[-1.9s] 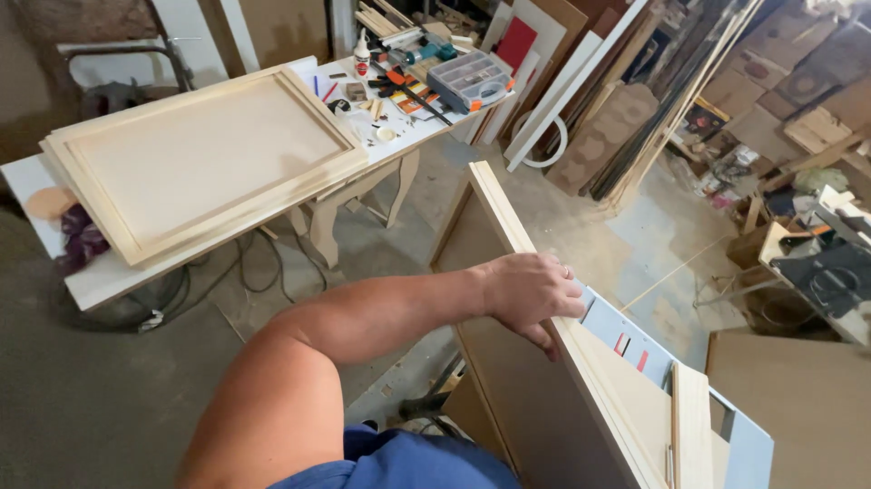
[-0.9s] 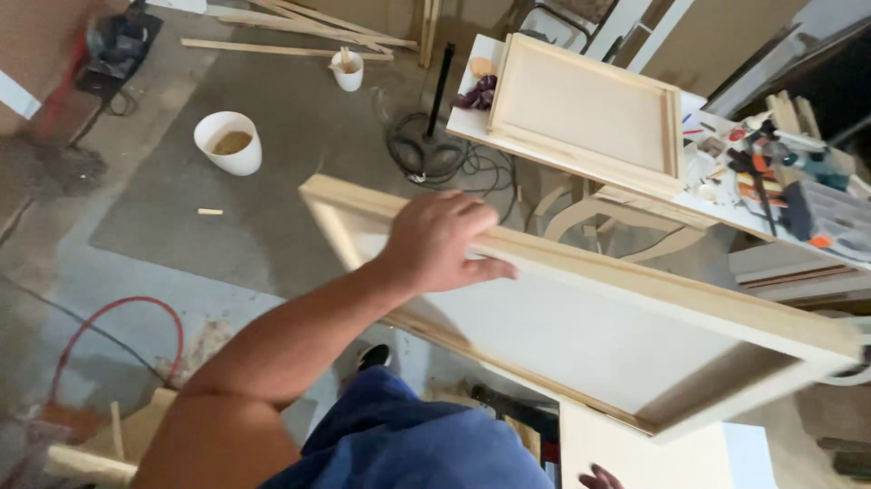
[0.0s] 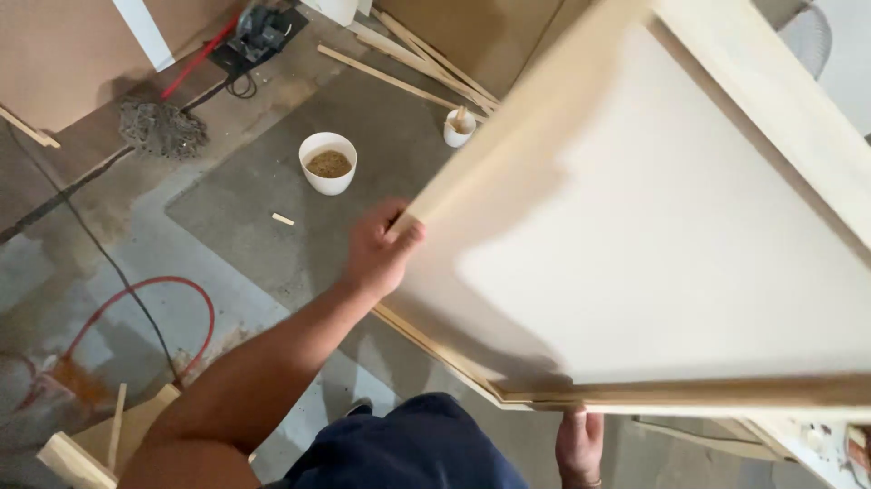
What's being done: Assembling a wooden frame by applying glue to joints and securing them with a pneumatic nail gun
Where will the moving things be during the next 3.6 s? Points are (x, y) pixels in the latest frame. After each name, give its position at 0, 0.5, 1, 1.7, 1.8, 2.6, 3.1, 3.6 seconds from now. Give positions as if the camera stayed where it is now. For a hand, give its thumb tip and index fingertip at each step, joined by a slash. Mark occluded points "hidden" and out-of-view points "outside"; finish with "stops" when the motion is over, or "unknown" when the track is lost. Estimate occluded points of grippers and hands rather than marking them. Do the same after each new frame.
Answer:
wood-framed tray panel: (640, 238) (351, 119) (201, 104) (221, 188) (224, 199) (263, 191) (322, 148) (330, 162)
white bucket of sawdust: (328, 163) (328, 163) (328, 163) (328, 163) (328, 163) (350, 167) (453, 175) (453, 175)
left hand: (420, 227)/(408, 239) (229, 159)/(241, 164) (137, 182)/(148, 174) (193, 190)/(197, 212) (212, 198)/(213, 217) (272, 202)/(267, 213) (318, 162)/(314, 168) (314, 170)/(315, 177)
right hand: (577, 403)/(574, 391) (479, 218)/(472, 203) (342, 137)/(357, 130) (321, 193)/(325, 209) (317, 201)/(328, 219) (379, 181)/(378, 185) (453, 203)/(448, 214) (397, 197)/(386, 203)

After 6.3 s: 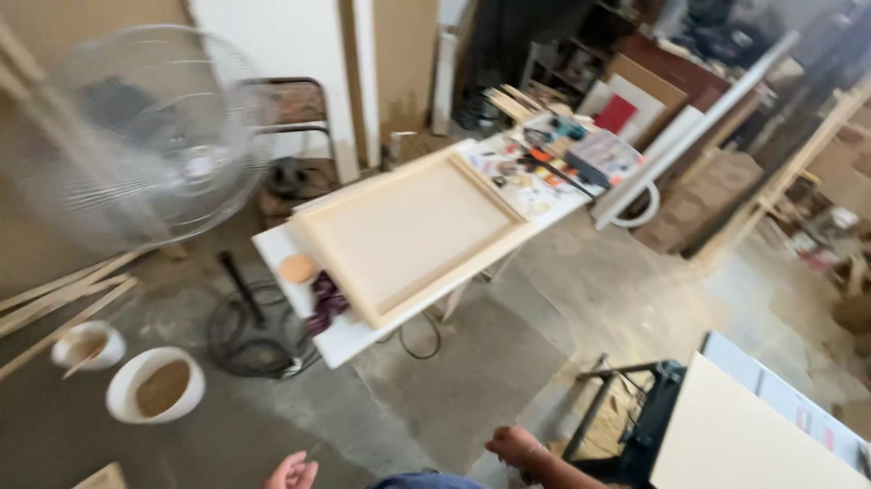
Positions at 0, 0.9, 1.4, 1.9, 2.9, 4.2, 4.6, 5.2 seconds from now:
right hand: (486, 442)/(497, 451) (519, 223)/(526, 222) (508, 222)/(516, 221) (514, 198)/(516, 203) (513, 212)/(517, 216) outside outside outside

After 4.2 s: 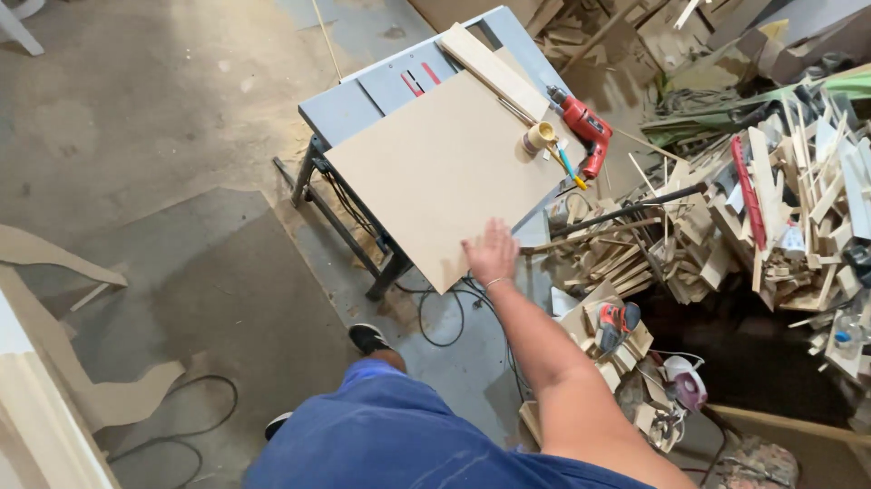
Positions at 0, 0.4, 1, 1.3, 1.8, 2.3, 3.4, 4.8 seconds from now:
small jar of wood putty: (539, 139) (539, 139) (520, 145) (410, 216) (203, 413) outside outside outside
right hand: (460, 243)/(488, 220) (522, 221)/(545, 221) (503, 150)/(522, 129) (405, 232)/(398, 199) (225, 405)/(146, 384) outside outside outside

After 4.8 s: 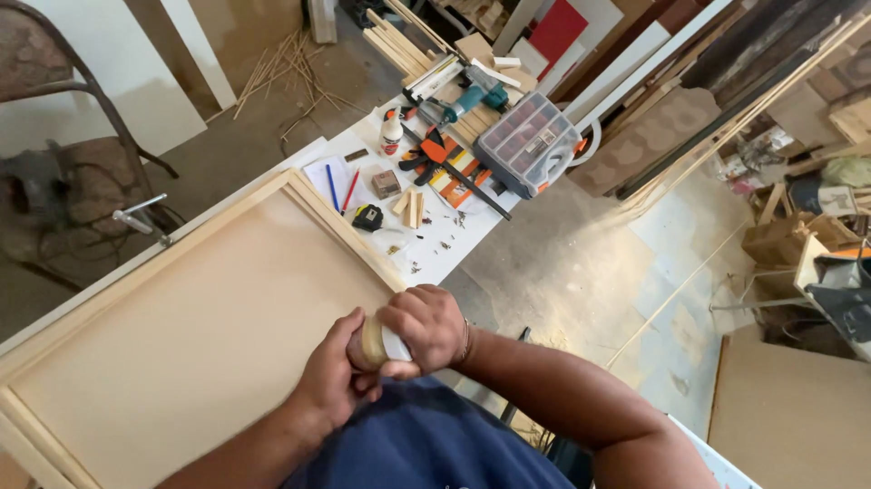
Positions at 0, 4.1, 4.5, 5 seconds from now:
small jar of wood putty: (373, 344) (452, 186) stops
white jar lid: (396, 342) (455, 182) stops
open rectangular wooden frame: (191, 353) (191, 353) (191, 353) (219, 353)
left hand: (360, 308)/(374, 341) outside outside outside
right hand: (383, 373)/(379, 315) (564, 472)/(583, 448) outside (438, 407)/(444, 390)

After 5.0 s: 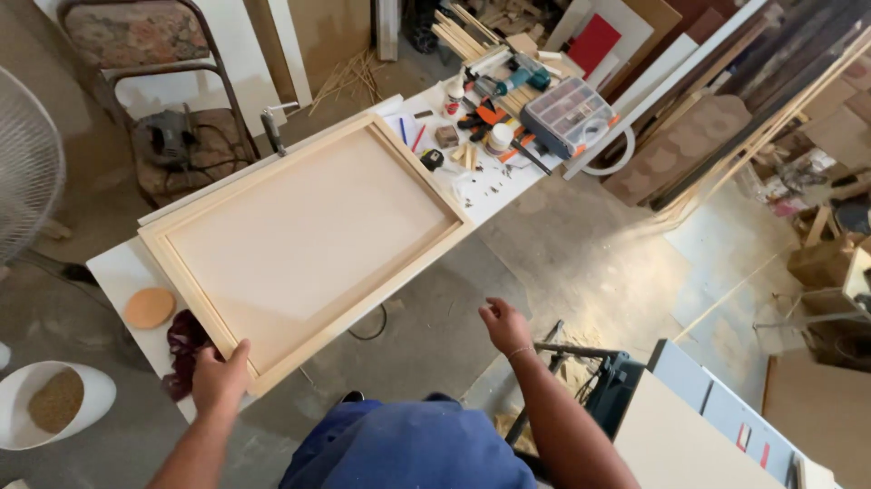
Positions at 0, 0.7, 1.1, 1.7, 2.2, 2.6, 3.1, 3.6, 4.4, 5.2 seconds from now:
open rectangular wooden frame: (308, 247) (318, 253) (318, 252) (322, 222) (381, 232) (365, 249) (329, 252) (319, 247) (308, 257) (463, 324)
open rectangular wooden frame: (310, 249) (321, 247) (322, 246) (314, 220) (375, 242) (353, 253) (321, 248) (316, 240) (306, 255) (484, 343)
wood-framed tray panel: (310, 249) (310, 249) (310, 249) (310, 249) (310, 249) (310, 249) (310, 249) (310, 249) (309, 258) (478, 341)
left hand: (245, 343)/(230, 354) (244, 352)/(242, 366) (237, 346)/(234, 364) (201, 338)/(214, 352) (228, 306)/(230, 335) (216, 336)/(224, 348) (208, 345)/(228, 359) (201, 346)/(224, 362) (211, 361)/(202, 365) (342, 362)/(332, 346)
right hand: (482, 310)/(486, 303) (455, 213)/(459, 213) (457, 205)/(466, 211) (513, 236)/(517, 245) (558, 301)/(561, 313) (524, 293)/(534, 303) (466, 223)/(477, 228) (455, 211)/(462, 221) (466, 230)/(472, 241) (640, 478)/outside

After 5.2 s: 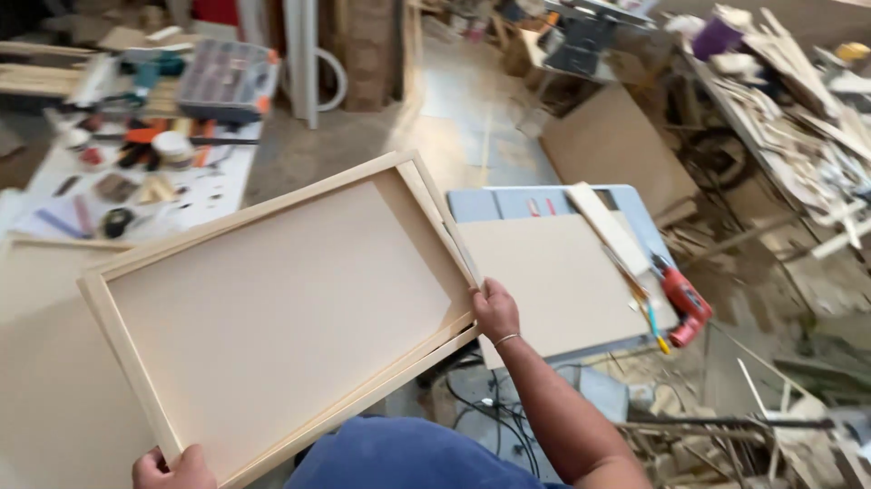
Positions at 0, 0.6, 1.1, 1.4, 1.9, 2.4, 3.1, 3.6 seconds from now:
open rectangular wooden frame: (288, 315) (521, 308) (544, 286) (495, 243) (219, 287) (112, 413) (59, 383) (69, 391)
open rectangular wooden frame: (283, 318) (536, 304) (543, 297) (504, 283) hidden hidden hidden hidden
wood-framed tray panel: (283, 321) (528, 307) (542, 297) (504, 283) hidden hidden hidden hidden
left hand: (193, 454)/(172, 452) (427, 347)/(416, 345) (435, 339)/(428, 337) (381, 341)/(367, 343) outside outside outside outside
right hand: (474, 290)/(488, 302) (633, 344)/(635, 353) (623, 313)/(635, 324) unknown

